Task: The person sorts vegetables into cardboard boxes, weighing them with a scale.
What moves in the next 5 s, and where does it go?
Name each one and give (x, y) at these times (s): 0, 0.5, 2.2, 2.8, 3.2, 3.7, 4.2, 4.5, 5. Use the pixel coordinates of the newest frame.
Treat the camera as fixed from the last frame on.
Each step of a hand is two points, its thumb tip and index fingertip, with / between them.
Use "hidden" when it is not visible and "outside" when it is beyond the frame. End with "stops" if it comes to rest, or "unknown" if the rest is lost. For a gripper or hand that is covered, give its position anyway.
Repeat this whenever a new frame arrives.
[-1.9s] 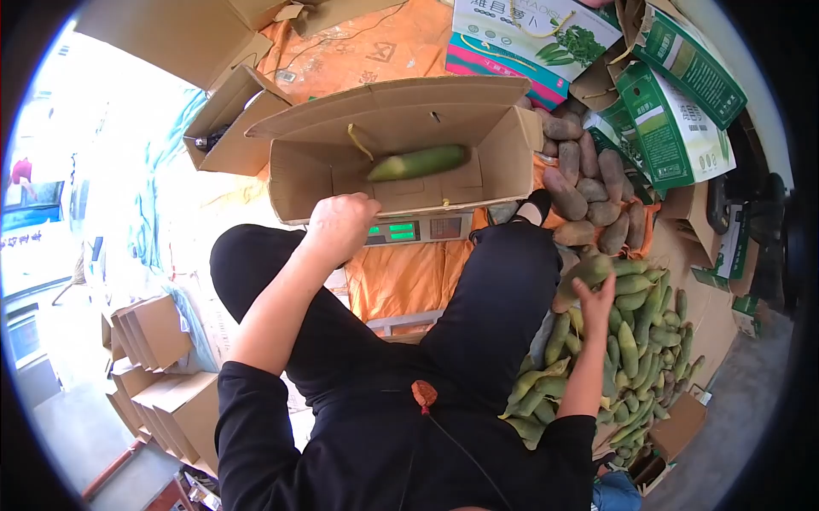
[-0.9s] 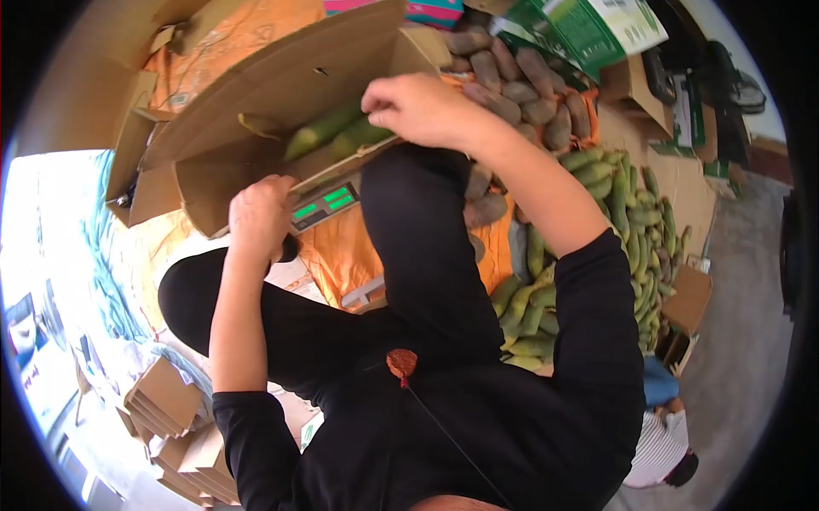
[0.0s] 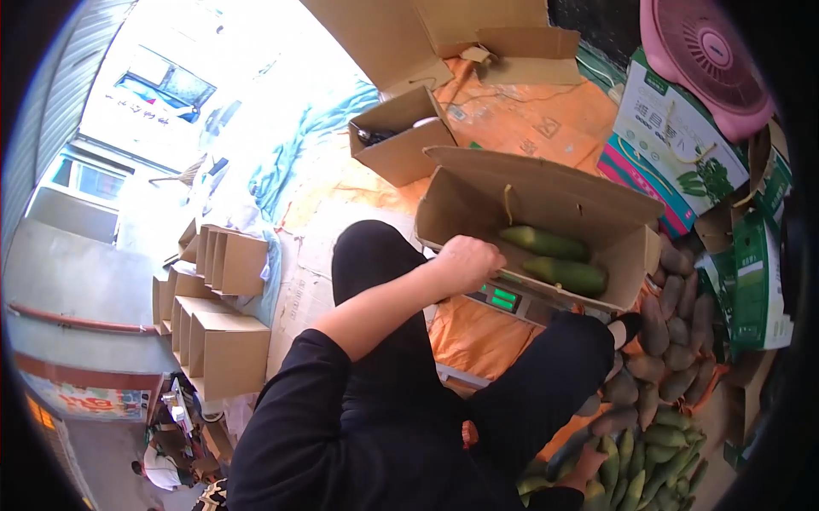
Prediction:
green radish: hidden hidden hidden hidden hidden (560, 452) (631, 274) (519, 230) (519, 230)
right hand: (585, 441)/(602, 449) (581, 443)/(599, 439) (549, 433)/(553, 436) (554, 454)/(576, 453) (559, 451)/(551, 450) (604, 447)/(590, 449) (717, 308)/(702, 294) (606, 228)/(603, 217) (614, 415)/(618, 410)

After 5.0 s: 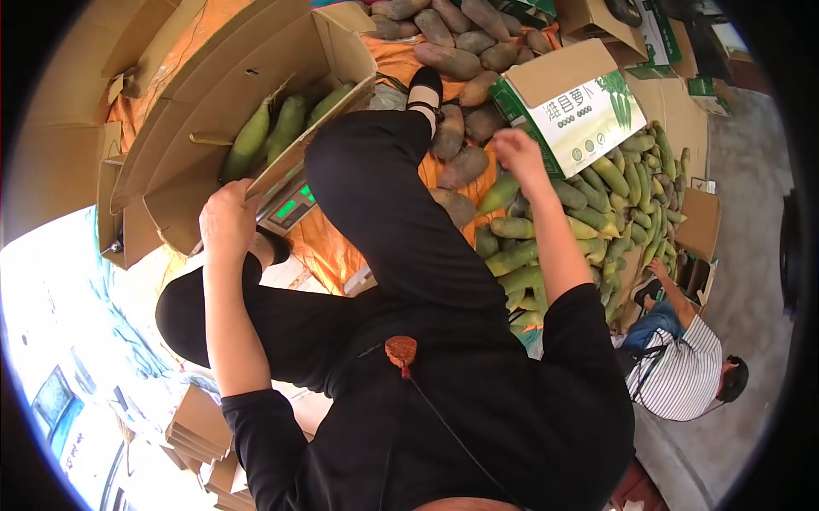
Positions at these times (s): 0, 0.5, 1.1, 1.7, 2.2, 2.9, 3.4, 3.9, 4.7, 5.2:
green radish: hidden hidden (505, 187) (314, 27) (290, 138) stops
green radish: hidden hidden hidden hidden hidden hidden (513, 239) (524, 109) (287, 110) (287, 110)
right hand: (495, 143)/(494, 136) (504, 237)/(499, 212) (511, 199)/(517, 170) (361, 25)/outside (472, 109)/(472, 95) (522, 262)/(514, 236) (530, 254)/(526, 226) (533, 153)/(552, 116) (449, 118)/(452, 99) (489, 238)/(506, 231)

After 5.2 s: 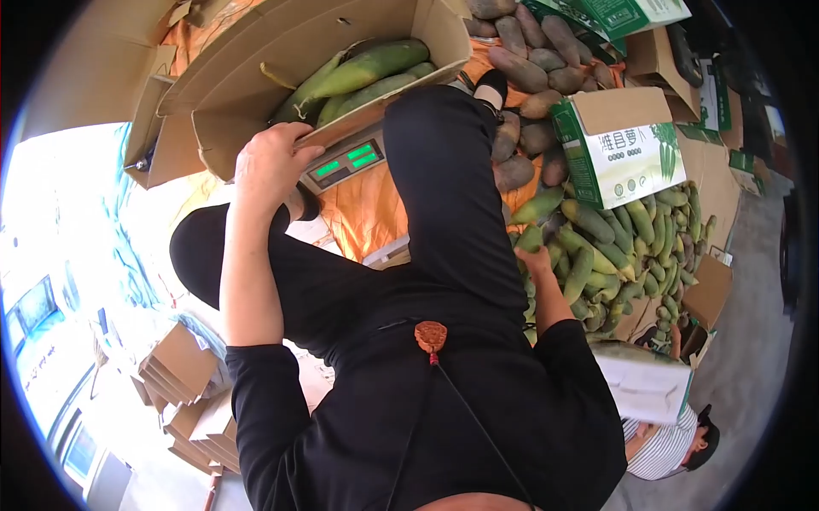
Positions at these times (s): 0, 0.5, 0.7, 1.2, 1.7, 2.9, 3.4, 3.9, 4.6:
cardboard radish gift box: (320, 77) (317, 75) (315, 73) (309, 73) (312, 84) (330, 76) (329, 75) (319, 75) (294, 71)
green radish: (530, 239) (521, 216) (537, 169) (296, 77) (329, 119) stops
green radish: hidden hidden hidden hidden hidden hidden (563, 251) (547, 219) (310, 42)
left hand: (313, 148)/(305, 132) (303, 151)/(295, 137) (291, 157)/(286, 144) (285, 158)/(282, 154) (293, 161)/(288, 152) (309, 152)/(303, 133) (308, 153)/(303, 135) (303, 156)/(295, 144) (295, 164)/(290, 151)
right hand: (517, 247)/(534, 246) (509, 238)/(526, 220) (524, 187)/(540, 157) (313, 96)/(289, 53) (453, 64)/(447, 42) (482, 225)/(484, 223) (555, 259)/(574, 251) (537, 233)/(555, 209) (290, 63)/(250, 19)

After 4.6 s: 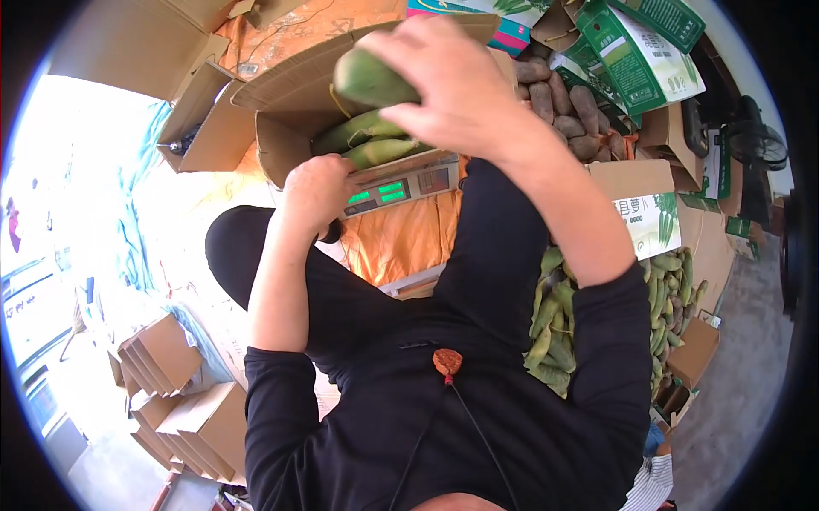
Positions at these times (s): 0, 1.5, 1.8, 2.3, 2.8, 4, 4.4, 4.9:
cardboard radish gift box: (369, 102) (378, 106) (371, 101) (327, 83) (158, 205) (284, 378) stops
green radish: (377, 77) (332, 134) (332, 134) (332, 134) (332, 134) hidden hidden hidden
left hand: (352, 188)/(348, 174) (281, 139)/(263, 166) (273, 140)/(267, 157) (230, 134)/(221, 158) (147, 272)/(150, 273) (187, 396)/(186, 392) (138, 362)/(133, 356) (362, 117)/(365, 105)
right hand: (395, 101)/(374, 50) (490, 95)/(513, 105) (491, 90)/(509, 96) (461, 63)/(478, 74) (250, 117)/(278, 105) (223, 274)/(225, 268) (535, 74)/(533, 72) (605, 164)/(604, 157)

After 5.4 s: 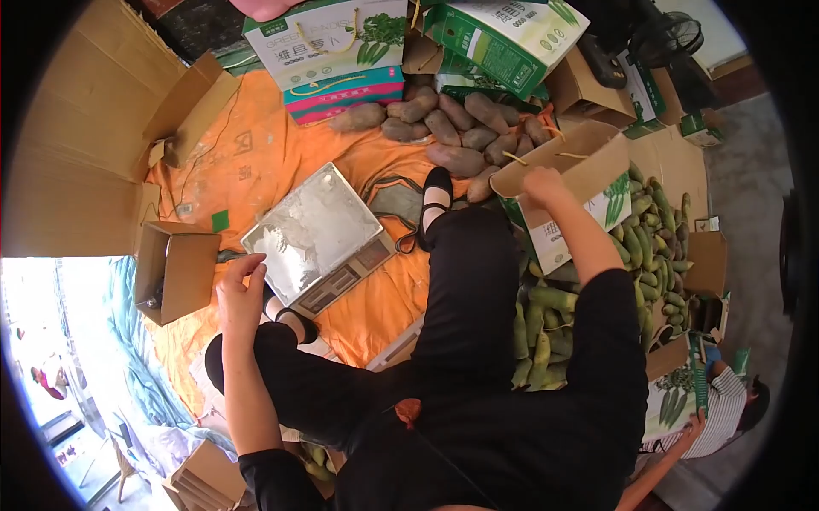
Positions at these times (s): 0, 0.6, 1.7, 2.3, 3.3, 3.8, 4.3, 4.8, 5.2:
cardboard radish gift box: (566, 195) (444, 179) (245, 256) (299, 222) (283, 232) (275, 247) (271, 250) (283, 248) (302, 245)
green radish: hidden (499, 288) (499, 288) (499, 288) (505, 270) (453, 176) (260, 263) (301, 259) (301, 259)
left hand: (260, 267)/(260, 256) (251, 270)/(250, 261) (246, 278)/(240, 263) (280, 287)/(277, 276) (279, 300)/(283, 287) (279, 303)/(284, 291) (277, 302)/(285, 292) (276, 301)/(284, 288) (286, 303)/(291, 288)
right hand: (538, 196)/(534, 192) (476, 160)/(476, 143) (312, 221)/(296, 194) (490, 258)/(489, 250) (495, 276)/(508, 275) (475, 212)/(474, 159) (299, 264)/(279, 240) (263, 279)/(244, 258) (477, 218)/(475, 205)

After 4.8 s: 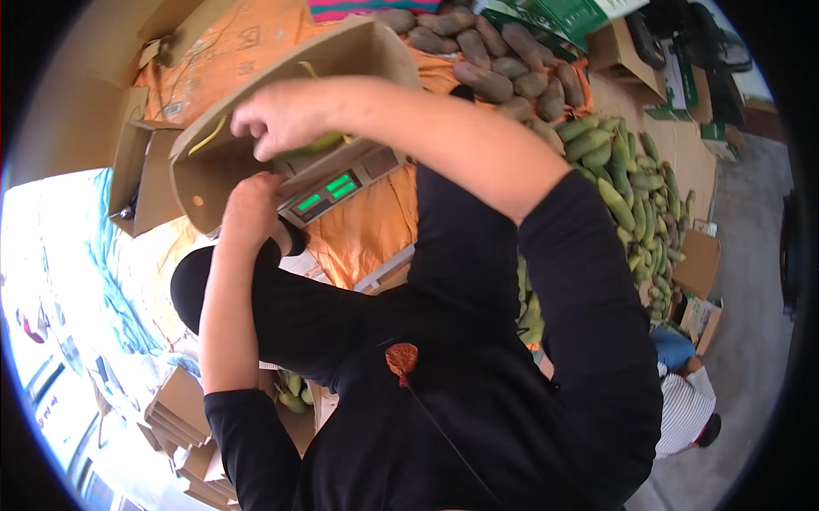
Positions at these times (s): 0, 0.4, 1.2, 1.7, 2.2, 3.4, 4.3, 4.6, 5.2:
green radish: hidden (545, 265) (518, 251) (515, 264) (539, 128) (329, 112) (329, 112) (329, 112) hidden
green radish: hidden hidden hidden hidden hidden (532, 268) (507, 227) (528, 100) (236, 148)
left hand: (270, 195)/(283, 180) (284, 197)/(291, 180) (284, 194)/(290, 179) (280, 195)/(290, 178) (280, 200)/(289, 180) (287, 196)/(293, 180) (283, 195)/(290, 176) stops
right hand: (262, 159)/(240, 136) (513, 137)/(512, 123) (513, 252)/(527, 240) (509, 250)/(521, 242) (547, 132)/(550, 100) (515, 212)/(520, 209) (498, 240)/(511, 225) (522, 135)/(536, 92) (278, 161)/(261, 124)

